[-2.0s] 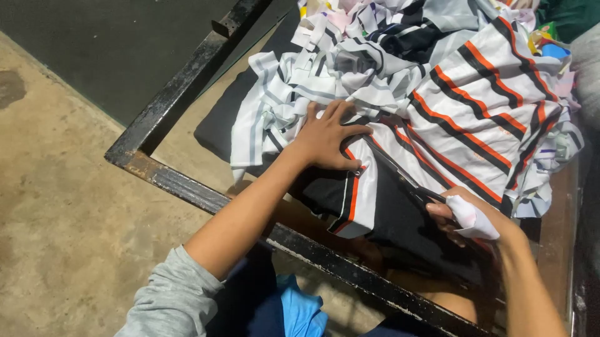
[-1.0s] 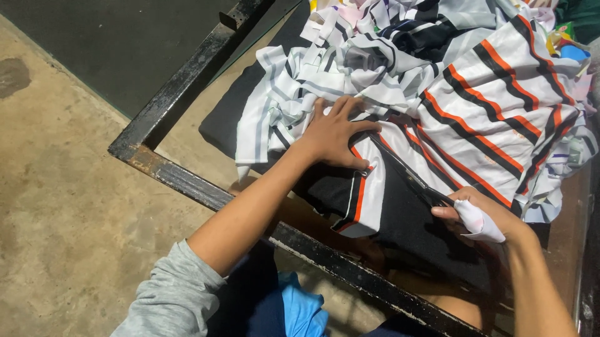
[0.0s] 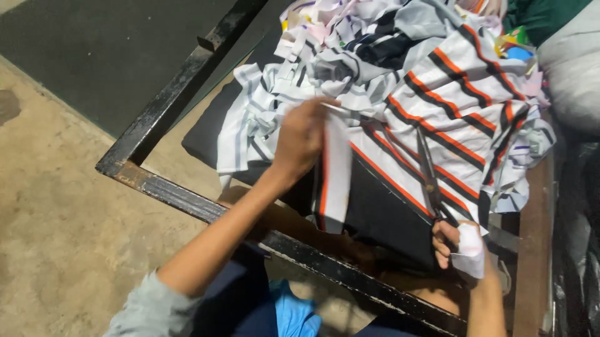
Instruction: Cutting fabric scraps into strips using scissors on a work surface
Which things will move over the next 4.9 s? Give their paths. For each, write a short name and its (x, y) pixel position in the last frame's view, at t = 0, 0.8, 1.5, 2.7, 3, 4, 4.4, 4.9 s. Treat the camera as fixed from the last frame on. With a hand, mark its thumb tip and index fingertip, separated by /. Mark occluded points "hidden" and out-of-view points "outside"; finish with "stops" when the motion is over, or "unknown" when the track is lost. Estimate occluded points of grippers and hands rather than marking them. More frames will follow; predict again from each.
large black-handled scissors: (432, 190) (432, 196) (452, 199) (431, 227) (411, 266) (405, 258) (405, 258) (401, 252)
white fabric with orange and black stripes: (448, 126) (448, 126) (442, 125) (414, 129) (412, 128) (407, 128) stops
narrow white strip with orange and black stripe: (335, 170) (264, 167) hidden hidden hidden hidden hidden hidden
left hand: (317, 116)/(336, 103) (307, 137)/(301, 141) (410, 202)/(410, 172) (363, 201)/(372, 160) (360, 201)/(367, 154) (360, 204)/(360, 148) stops
right hand: (440, 222)/(434, 236) (429, 224)/(431, 246) (447, 221)/(440, 241) (441, 262)/(439, 283) (419, 304)/(453, 323) (412, 295)/(441, 318) (412, 299)/(440, 320) (409, 289)/(437, 313)

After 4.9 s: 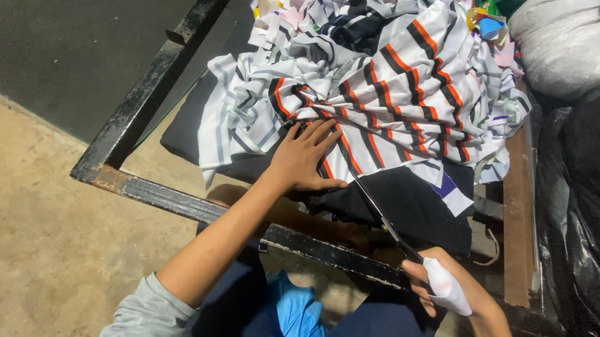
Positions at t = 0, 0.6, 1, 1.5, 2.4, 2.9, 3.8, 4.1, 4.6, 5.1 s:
large black-handled scissors: (389, 227) (392, 234) (384, 223) (382, 223) (378, 217) (374, 215) (372, 211) (367, 207) stops
right hand: (399, 262)/(426, 281) (403, 268)/(426, 288) (398, 256)/(417, 268) (392, 253)/(419, 280) (384, 250)/(416, 270) (379, 249)/(407, 271) (375, 244)/(406, 267) (370, 240)/(404, 258) stops

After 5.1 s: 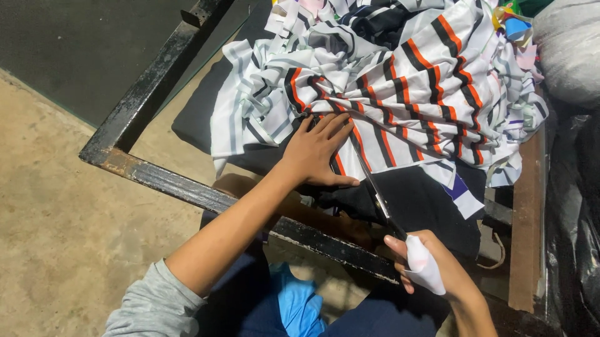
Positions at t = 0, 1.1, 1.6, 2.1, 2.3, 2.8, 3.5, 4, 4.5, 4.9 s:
large black-handled scissors: (382, 205) (379, 198) (377, 198) (376, 197) (376, 199) (432, 222) (481, 184) (400, 164) (378, 176) (422, 135)
white fabric with orange and black stripes: (404, 95) (404, 95) (402, 94) (403, 94) (402, 95) (403, 97) (415, 107) (418, 111) stops
left hand: (358, 184)/(352, 122) (357, 185)/(351, 119) (356, 185)/(349, 119) (357, 185)/(350, 118) (357, 185)/(350, 119) (346, 190)/(343, 132) (411, 168)/(424, 157) (371, 123)/(379, 91) (368, 99)/(387, 69) (352, 167)/(354, 126)
right hand: (382, 238)/(419, 261) (380, 229)/(412, 255) (377, 230)/(409, 254) (375, 228)/(408, 252) (375, 232)/(406, 256) (440, 266)/(435, 278) (446, 215)/(438, 219) (378, 192)/(375, 194) (371, 217)/(369, 228) (400, 154)/(398, 161)

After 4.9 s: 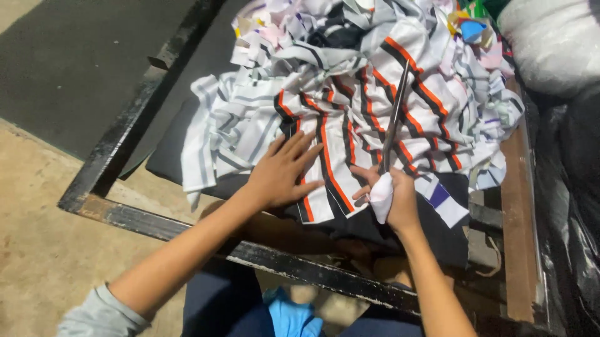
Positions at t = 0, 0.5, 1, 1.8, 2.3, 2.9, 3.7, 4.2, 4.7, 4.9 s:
large black-handled scissors: (387, 148) (384, 202) (358, 257) (338, 240) (336, 242) (332, 238) (328, 230) (327, 226) stops
left hand: (323, 187)/(322, 146) (314, 209)/(309, 143) (316, 212)/(304, 140) stops
right hand: (368, 169)/(367, 177) (402, 239)/(387, 251) (375, 287)/(380, 325) (340, 272)/(351, 309) (337, 273)/(346, 312) (333, 268)/(340, 306) (332, 257)/(338, 295) (329, 252)/(335, 290) stops

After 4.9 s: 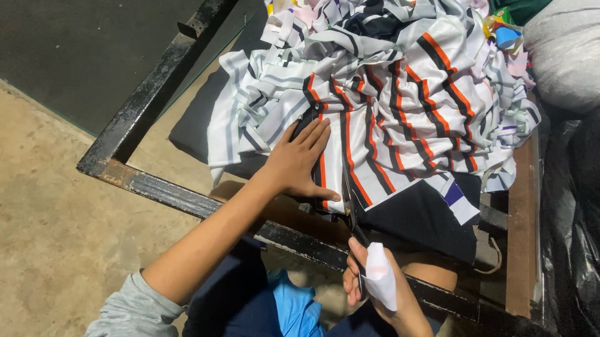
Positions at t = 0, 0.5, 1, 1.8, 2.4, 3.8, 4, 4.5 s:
large black-handled scissors: (351, 212) (349, 209) (347, 207) (345, 202) (345, 198) (356, 218) (375, 237) (392, 130)
left hand: (337, 200)/(329, 127) (338, 200)/(329, 127) (337, 201)/(329, 127) (336, 202)/(329, 128) (336, 202)/(329, 128) (334, 201)/(330, 127) (337, 190)/(335, 126) (349, 181)/(342, 125)
right hand: (351, 238)/(356, 275) (351, 234)/(353, 270) (346, 233)/(351, 268) (341, 227)/(348, 261) (341, 218)/(346, 253) (374, 248)/(366, 282) (406, 276)/(393, 305) (387, 145)/(376, 163)

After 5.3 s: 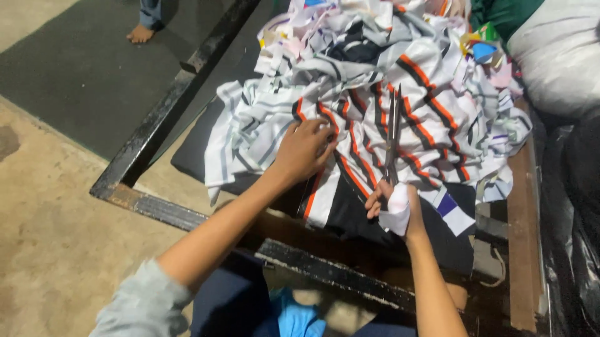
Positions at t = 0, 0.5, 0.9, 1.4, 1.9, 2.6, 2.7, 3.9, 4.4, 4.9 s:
large black-handled scissors: (391, 159) (387, 160) (387, 154) (386, 152) (382, 152) (370, 171) (365, 190) (337, 193) stops
white fabric with orange and black stripes: (389, 133) (401, 132) (405, 128) (401, 129) (401, 126) (404, 130) (402, 130) (393, 134) stops
left hand: (333, 147)/(333, 132) (362, 137)/(344, 112) (359, 128)/(345, 108) (354, 129)/(345, 105) (339, 196)/(341, 158) (337, 163)/(339, 125) (333, 154)/(339, 119) (326, 160)/(323, 115) stops
right hand: (380, 180)/(376, 200) (375, 180)/(373, 197) (366, 169)/(363, 193) (370, 168)/(362, 194) (365, 170)/(362, 194) (372, 193)/(371, 217) (374, 205)/(372, 230) (332, 216)/(340, 246) (337, 214)/(335, 244) (332, 212)/(331, 243)

